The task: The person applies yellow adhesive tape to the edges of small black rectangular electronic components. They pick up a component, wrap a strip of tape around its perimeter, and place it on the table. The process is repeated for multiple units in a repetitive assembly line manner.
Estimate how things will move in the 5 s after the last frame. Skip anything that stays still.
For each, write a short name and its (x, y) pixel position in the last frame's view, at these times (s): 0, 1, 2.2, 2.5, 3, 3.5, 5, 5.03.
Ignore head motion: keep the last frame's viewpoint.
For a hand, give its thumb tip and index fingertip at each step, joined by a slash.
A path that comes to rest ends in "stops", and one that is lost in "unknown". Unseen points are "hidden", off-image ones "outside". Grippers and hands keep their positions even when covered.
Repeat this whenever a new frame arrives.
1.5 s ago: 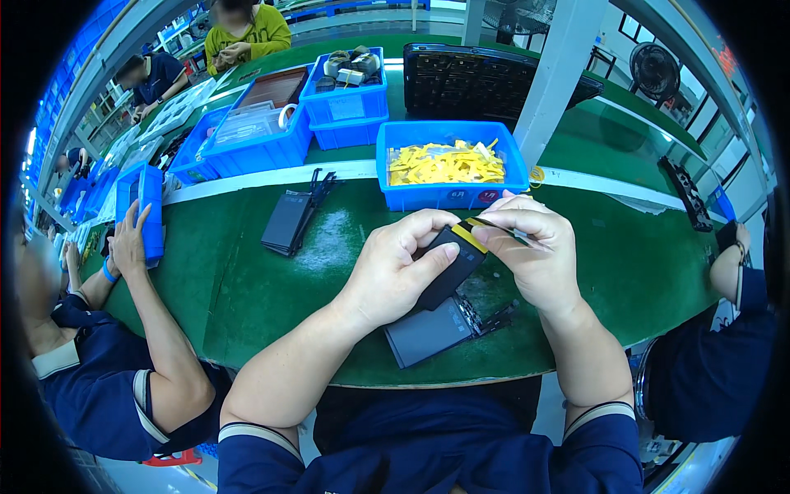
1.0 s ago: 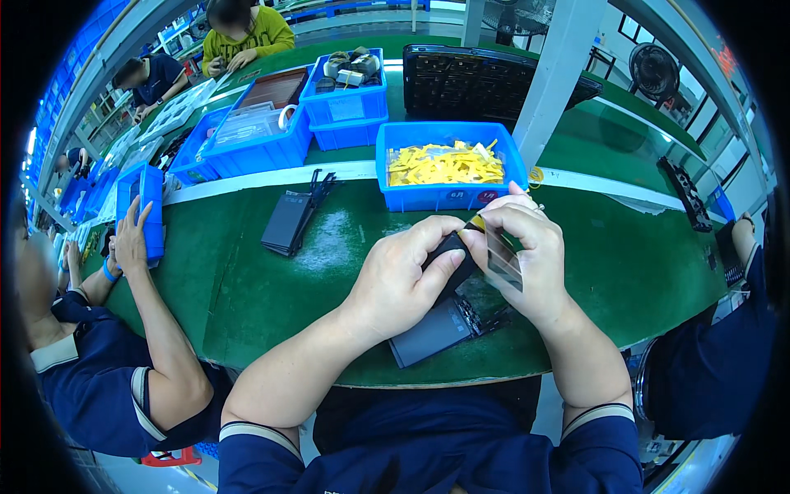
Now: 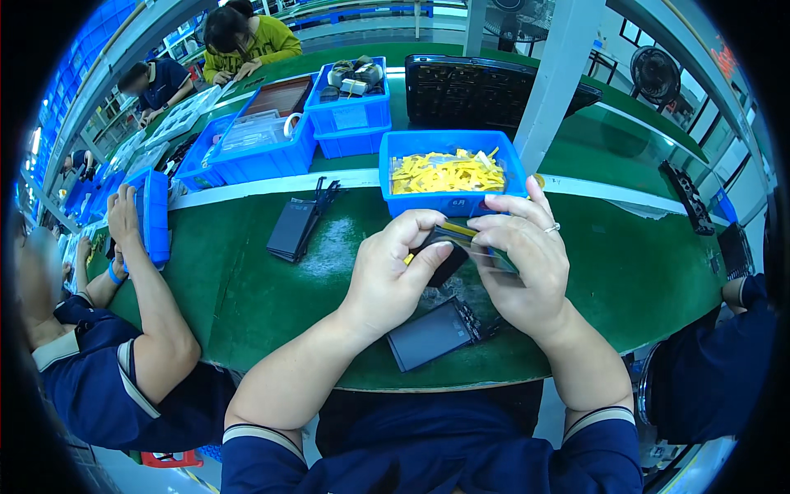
black rectangular battery: (444, 259) (445, 265) (319, 192) (293, 224) stops
black rectangular battery: (428, 335) (428, 335) (428, 335) (428, 335) (428, 335) (443, 279) (433, 270) (440, 268)
sheet of yellow and black tape strips: (479, 249) (480, 269) (463, 237) (478, 243) (506, 213) (488, 234) (474, 252) (497, 240)
left hand: (442, 250)/(440, 218) (451, 249)/(444, 222) (338, 180)/(327, 169) (435, 245)/(440, 224) (448, 285)/(420, 261) (451, 264)/(452, 250) (431, 255)/(434, 233) (433, 255)/(435, 233)
right hand: (480, 254)/(484, 245) (479, 255)/(477, 227) (464, 251)/(474, 242) (455, 254)/(459, 241) (487, 220)/(486, 207) (474, 236)/(476, 222) (497, 242)/(491, 229) (497, 240)/(494, 228)

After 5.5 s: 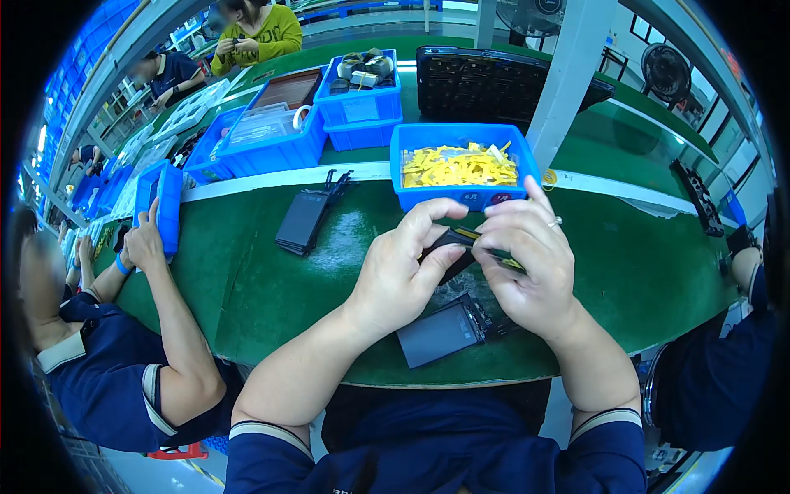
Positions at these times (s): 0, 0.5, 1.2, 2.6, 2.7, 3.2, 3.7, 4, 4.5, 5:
black rectangular battery: (451, 257) (449, 262) (456, 262) (322, 203) (311, 209) (298, 216) stops
black rectangular battery: (437, 335) (437, 335) (437, 335) (437, 335) (437, 335) (437, 335) (437, 335) (456, 322) (455, 273) (459, 271)
sheet of yellow and black tape strips: (491, 251) (477, 266) (490, 254) (489, 228) (489, 229) (485, 235) (502, 205) (498, 209) (506, 222) (507, 217)
left hand: (451, 249)/(456, 217) (451, 248)/(454, 222) (458, 253)/(462, 224) (307, 172)/(306, 167) (295, 179)/(292, 175) (447, 247)/(455, 227) (421, 246)/(417, 227) (459, 346)/(442, 300) (458, 258)/(459, 238) (458, 255)/(462, 233)
right hand: (481, 256)/(488, 246) (489, 253)/(484, 228) (486, 252)/(483, 227) (482, 241)/(490, 225) (482, 244)/(490, 226) (471, 259)/(471, 236) (490, 217)/(488, 202) (489, 218)/(487, 199) (497, 227)/(495, 209) (496, 224)/(495, 205)

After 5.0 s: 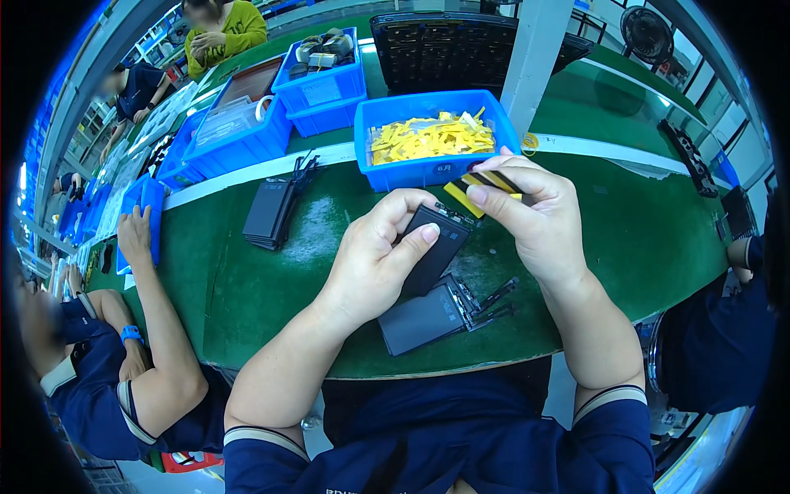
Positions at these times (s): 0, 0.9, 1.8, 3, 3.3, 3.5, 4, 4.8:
black rectangular battery: (432, 251) (432, 252) (420, 247) (424, 251) (428, 245) (425, 238) (287, 191) (260, 208)
sheet of yellow and black tape strips: (484, 186) (471, 209) (440, 212) (440, 229) (450, 207) (461, 201) (447, 213) (464, 195)
left hand: (433, 233)/(436, 208) (436, 233)/(436, 210) (420, 221)/(420, 200) (425, 229)/(424, 197) (427, 231)/(422, 201) (432, 230)/(423, 196) (267, 160)/(271, 155) (411, 212)/(414, 200)
right hand: (472, 195)/(469, 174) (460, 216)/(456, 202) (467, 220)/(459, 202) (466, 223)/(453, 201) (460, 217)/(461, 204) (464, 213)/(471, 202) (454, 227)/(462, 216) (465, 196)/(466, 184)

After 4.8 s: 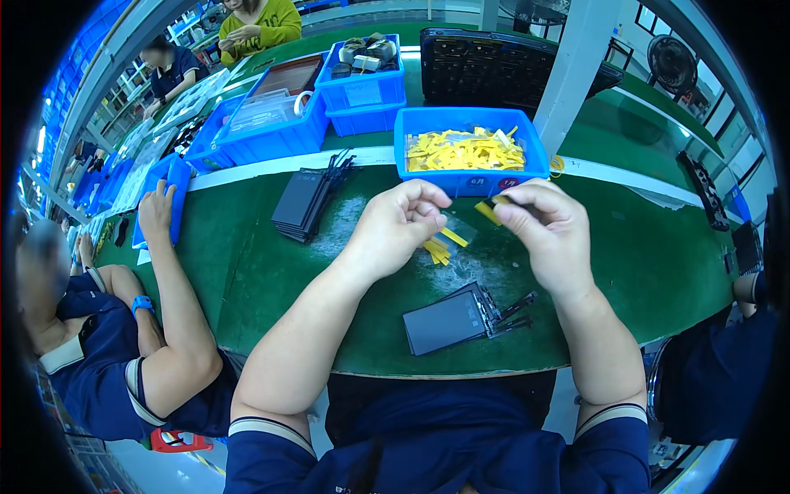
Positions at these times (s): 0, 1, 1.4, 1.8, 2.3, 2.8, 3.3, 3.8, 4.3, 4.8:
black rectangular battery: (443, 322) (460, 257) (460, 258) (463, 259) (452, 250) (455, 248) (465, 249) (465, 245) (358, 188) (299, 198)
sheet of yellow and black tape strips: (496, 209) (491, 218) (491, 224) (497, 220) (471, 213) (462, 220) (474, 222) (480, 217) (471, 225) (470, 226)
left hand: (443, 220)/(446, 209) (463, 244)/(464, 224) (463, 244)/(465, 221) (463, 245)/(465, 222) (450, 228)/(451, 210) (456, 223)/(452, 202) (458, 233)/(456, 205) (459, 241)/(455, 213) (346, 163)/(346, 148) (437, 222)/(441, 193)
right hand: (497, 210)/(499, 199) (494, 222)/(494, 210) (494, 228)/(491, 215) (489, 230)/(497, 221) (498, 223)/(495, 215) (488, 241)/(489, 233) (500, 234)/(498, 220) (493, 230)/(500, 218) (484, 241)/(495, 235) (475, 241)/(483, 235)

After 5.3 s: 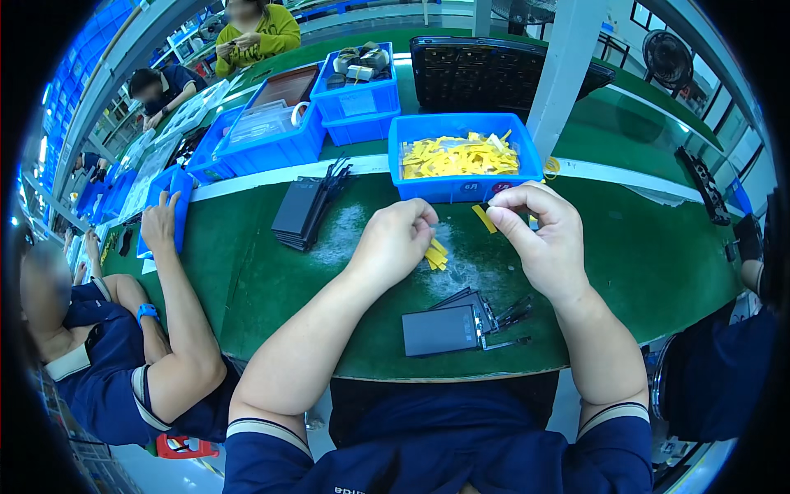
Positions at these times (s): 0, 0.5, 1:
black rectangular battery: (439, 331) (452, 317) (457, 269)
sheet of yellow and black tape strips: (488, 216) (484, 218) (479, 236)
left hand: (433, 238)/(428, 224) (461, 343)/(447, 296) (464, 254)/(465, 238)
right hand: (493, 213)/(495, 208) (490, 216)/(491, 206) (486, 230)/(483, 222)

